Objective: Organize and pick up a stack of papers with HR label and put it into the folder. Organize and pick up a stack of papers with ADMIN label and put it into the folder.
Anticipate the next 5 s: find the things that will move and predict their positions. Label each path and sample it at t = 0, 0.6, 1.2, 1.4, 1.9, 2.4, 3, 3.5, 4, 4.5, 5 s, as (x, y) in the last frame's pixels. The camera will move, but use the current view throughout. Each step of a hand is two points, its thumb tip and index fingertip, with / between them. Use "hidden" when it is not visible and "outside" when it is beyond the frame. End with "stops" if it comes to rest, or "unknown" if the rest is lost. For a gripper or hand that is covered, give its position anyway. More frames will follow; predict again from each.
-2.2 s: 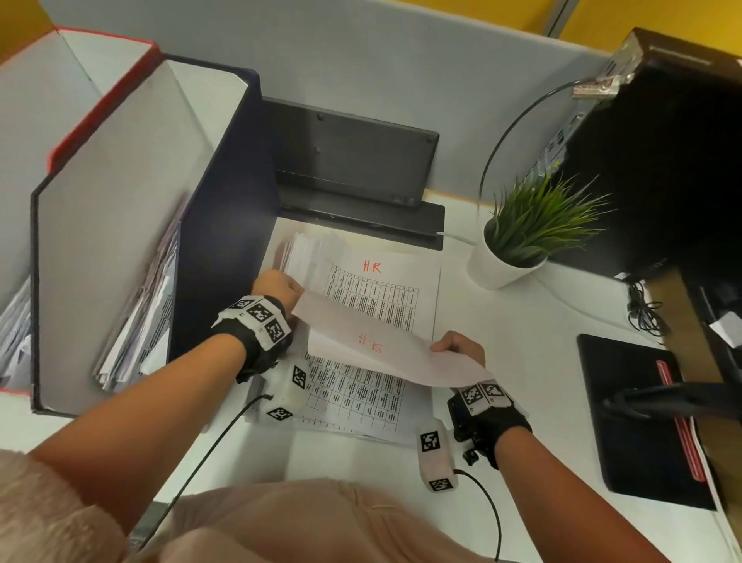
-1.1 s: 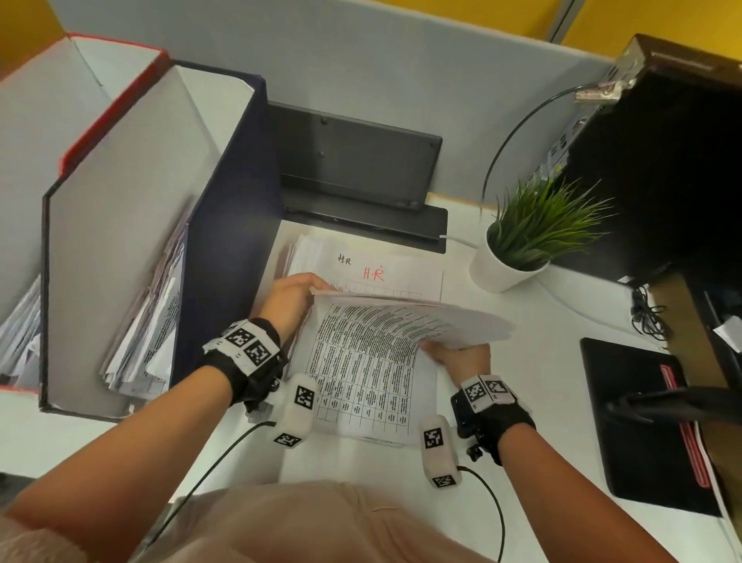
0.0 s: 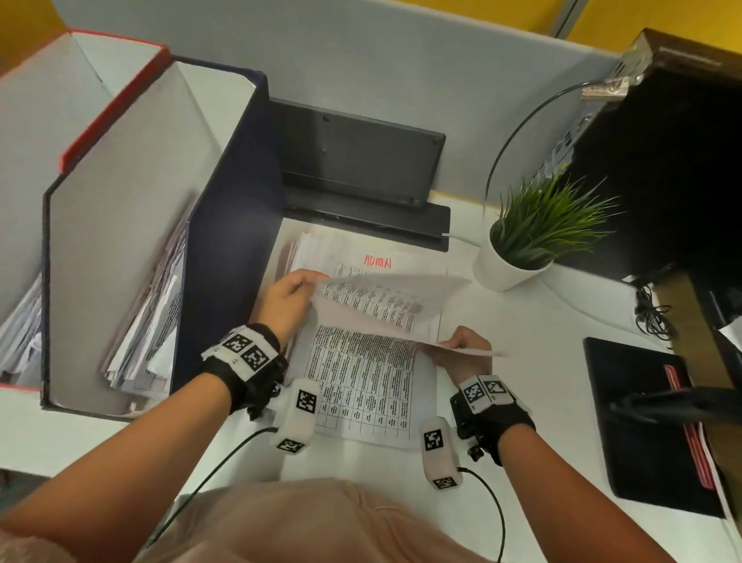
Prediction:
HR paper stack with dense printed text: (373, 360) (376, 340) (392, 238) (384, 274) (368, 250) (104, 166) outside (64, 244) (36, 278) (7, 315) (7, 315)
ADMIN paper stack: (377, 265) (377, 265) (377, 265) (377, 265) (377, 265) (377, 265) (377, 265) (377, 265) (377, 265) (377, 265) (359, 345)
left hand: (309, 284)/(329, 281) (308, 245)/(341, 275) (337, 221)/(327, 188) (340, 265)/(332, 249) (324, 256)/(318, 245) (74, 171)/(52, 157) outside (50, 254)/(50, 218) (102, 86)/(115, 64) (311, 308)/(303, 305) (314, 294)/(318, 298)
right hand: (423, 345)/(443, 346) (421, 322)/(435, 320) (441, 247)/(464, 229) (416, 278)/(430, 265) (396, 278)/(409, 261) (390, 303)/(401, 273) (402, 354)/(427, 323) (403, 357)/(428, 324) (404, 358)/(430, 323) (400, 359)/(424, 322) (396, 366)/(421, 327)

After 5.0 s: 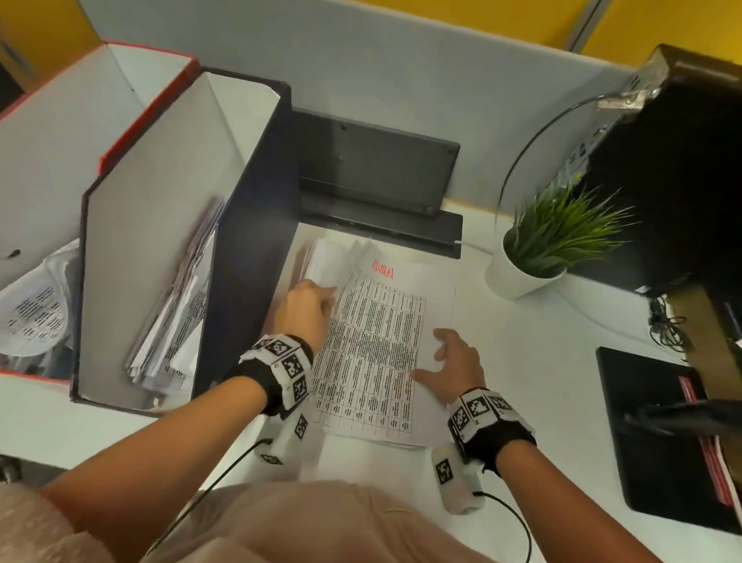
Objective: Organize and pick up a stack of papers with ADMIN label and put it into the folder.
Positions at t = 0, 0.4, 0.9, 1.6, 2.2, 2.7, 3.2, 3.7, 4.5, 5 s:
ADMIN paper stack: (373, 348) (377, 364) (378, 372) (379, 350) (378, 376) (381, 371) (384, 362) (385, 373) (386, 368) (381, 377)
left hand: (330, 297)/(334, 302) (317, 311)/(328, 312) (337, 304)/(321, 305) (320, 294)/(330, 298) (337, 303)/(318, 302) (325, 303)/(325, 289) (322, 303)/(335, 305) (348, 301)/(332, 299) (344, 303)/(347, 307) (322, 299)/(312, 308)
right hand: (409, 371)/(433, 333) (422, 347)/(452, 330) (445, 362)/(442, 361) (424, 348)/(452, 326) (447, 364)/(447, 364) (455, 358)/(461, 359) (427, 351)/(457, 323) (447, 364)/(449, 360) (441, 351)/(445, 331) (451, 362)/(459, 365)

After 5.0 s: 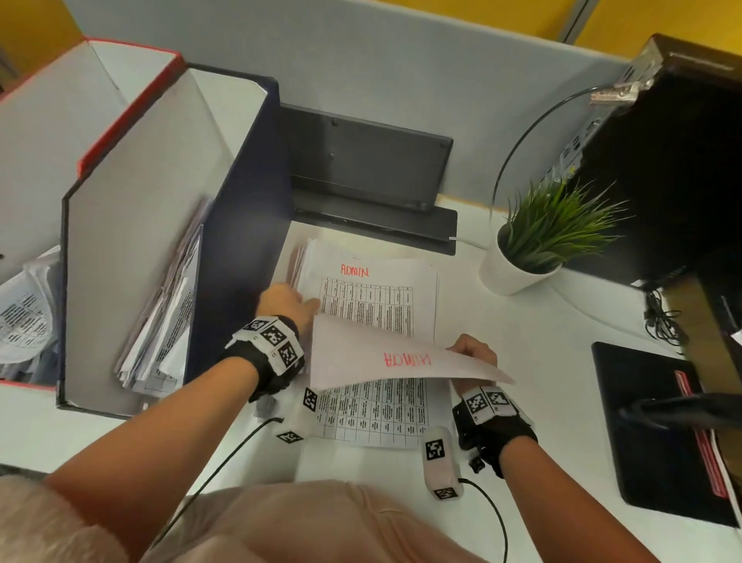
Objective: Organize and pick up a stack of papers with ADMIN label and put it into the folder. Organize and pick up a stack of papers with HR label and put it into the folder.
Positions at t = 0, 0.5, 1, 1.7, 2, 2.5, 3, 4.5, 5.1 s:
ADMIN paper stack: (373, 377) (378, 375) (379, 370) (386, 335) (398, 290) (395, 266) (399, 237) (171, 288) (158, 318)
left hand: (315, 298)/(305, 307) (317, 315)/(310, 314) (319, 288)/(334, 287) (324, 261)/(348, 283) (354, 281)/(349, 256) (352, 253)/(352, 243) (343, 263)/(343, 262) (148, 265)/(159, 230) (333, 280)/(331, 272)
right hand: (446, 359)/(454, 363) (451, 361)/(446, 357) (435, 350)/(462, 357) (441, 320)/(441, 331) (458, 283)/(462, 270) (438, 263)/(451, 246) (427, 279)/(441, 258) (410, 367)/(444, 330) (407, 366)/(440, 329)

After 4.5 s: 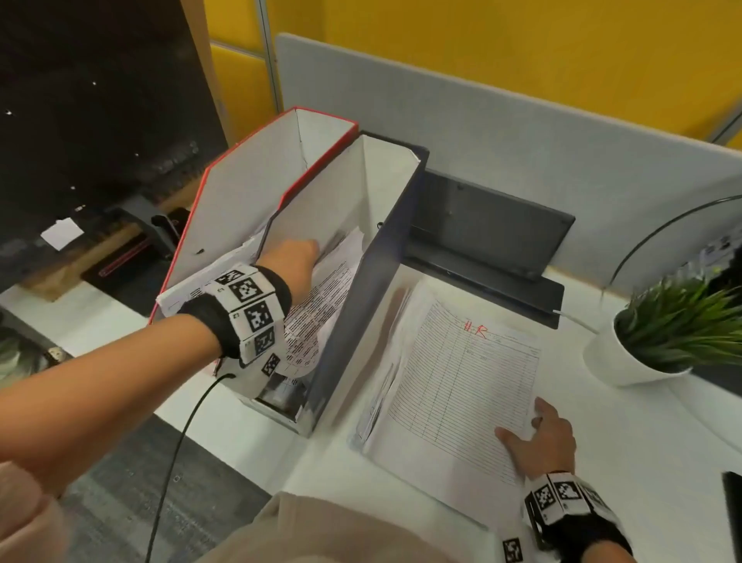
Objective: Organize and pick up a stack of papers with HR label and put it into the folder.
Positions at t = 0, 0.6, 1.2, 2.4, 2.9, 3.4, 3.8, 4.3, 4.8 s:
ADMIN paper stack: (319, 302) (305, 324) stops
HR paper stack with lined form on top: (458, 400) (458, 400) (458, 400) (462, 436) (461, 444) (461, 422) (463, 437) (464, 432) (472, 422)
left hand: (302, 279)/(314, 253) (442, 326)/(440, 318) (413, 359)/(401, 361) (429, 355)/(409, 353) (421, 336)/(424, 328) (423, 335)/(436, 345) (428, 356)/(409, 356) (416, 343)/(416, 341) (416, 346)/(433, 347)
right hand: (496, 433)/(538, 405) (492, 431)/(533, 403) (492, 441)/(532, 407) (532, 437)/(536, 423) (536, 441)/(546, 438) (525, 427)/(532, 431) (539, 443)/(548, 446) (536, 432)/(547, 439) (519, 421)/(557, 402)

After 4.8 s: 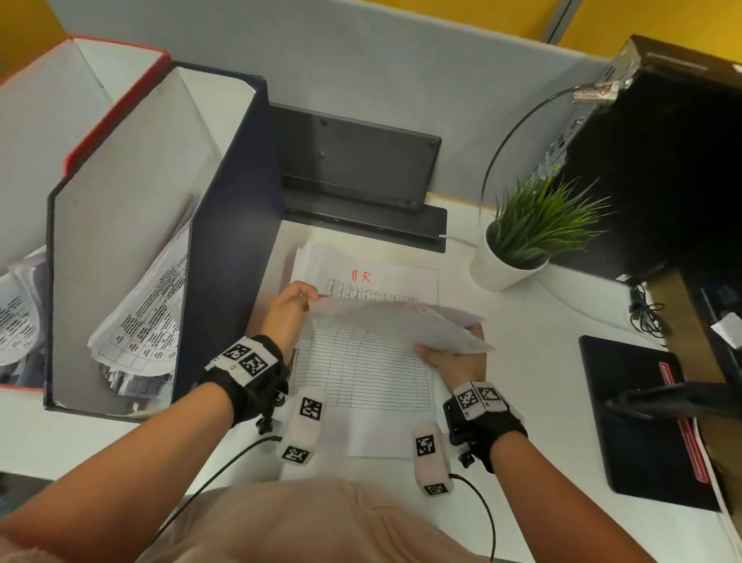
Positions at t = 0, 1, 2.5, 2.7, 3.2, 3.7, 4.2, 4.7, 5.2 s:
HR paper stack with lined form on top: (373, 362) (369, 370) (372, 376) (372, 365) (378, 340) (407, 241) (384, 258) (375, 194) outside
left hand: (305, 304)/(319, 302) (307, 300)/(311, 298) (318, 299)/(320, 297) (320, 299)/(329, 297) (310, 269)/(335, 278) (346, 241)/(334, 202) (336, 269)/(327, 251) (296, 231)/(288, 237) outside
right hand: (418, 347)/(448, 320) (431, 354)/(434, 352) (437, 362)/(437, 360) (439, 359)/(436, 357) (422, 327)/(431, 331) (465, 245)/(477, 231) (411, 281)/(435, 263) (394, 258)/(416, 237) (397, 333)/(412, 311)

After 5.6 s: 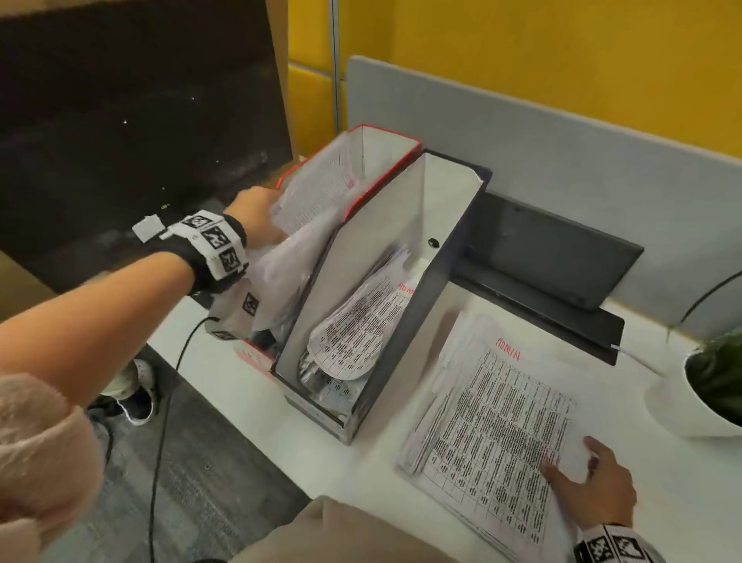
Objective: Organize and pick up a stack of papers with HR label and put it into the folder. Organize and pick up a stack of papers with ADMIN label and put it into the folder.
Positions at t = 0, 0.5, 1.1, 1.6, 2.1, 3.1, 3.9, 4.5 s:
HR paper stack with lined form on top: (296, 232) (301, 269) (262, 302) stops
ADMIN paper stack: (496, 435) (496, 435) (496, 435) (496, 435) (527, 443) (520, 471) (521, 462) (522, 464)
left hand: (289, 237)/(282, 204) (294, 261)/(303, 235) (530, 253)/(546, 250) (469, 387)/(449, 380) (465, 368)/(462, 379) (467, 374)/(457, 378) (448, 354)/(456, 362) (471, 371)/(458, 370)
right hand: (539, 465)/(585, 441) (538, 469)/(590, 444) (533, 468)/(590, 443) (537, 466)/(592, 444) (536, 468)/(590, 430) (582, 474)/(583, 464) (579, 476)/(586, 468) (571, 471)/(576, 463)

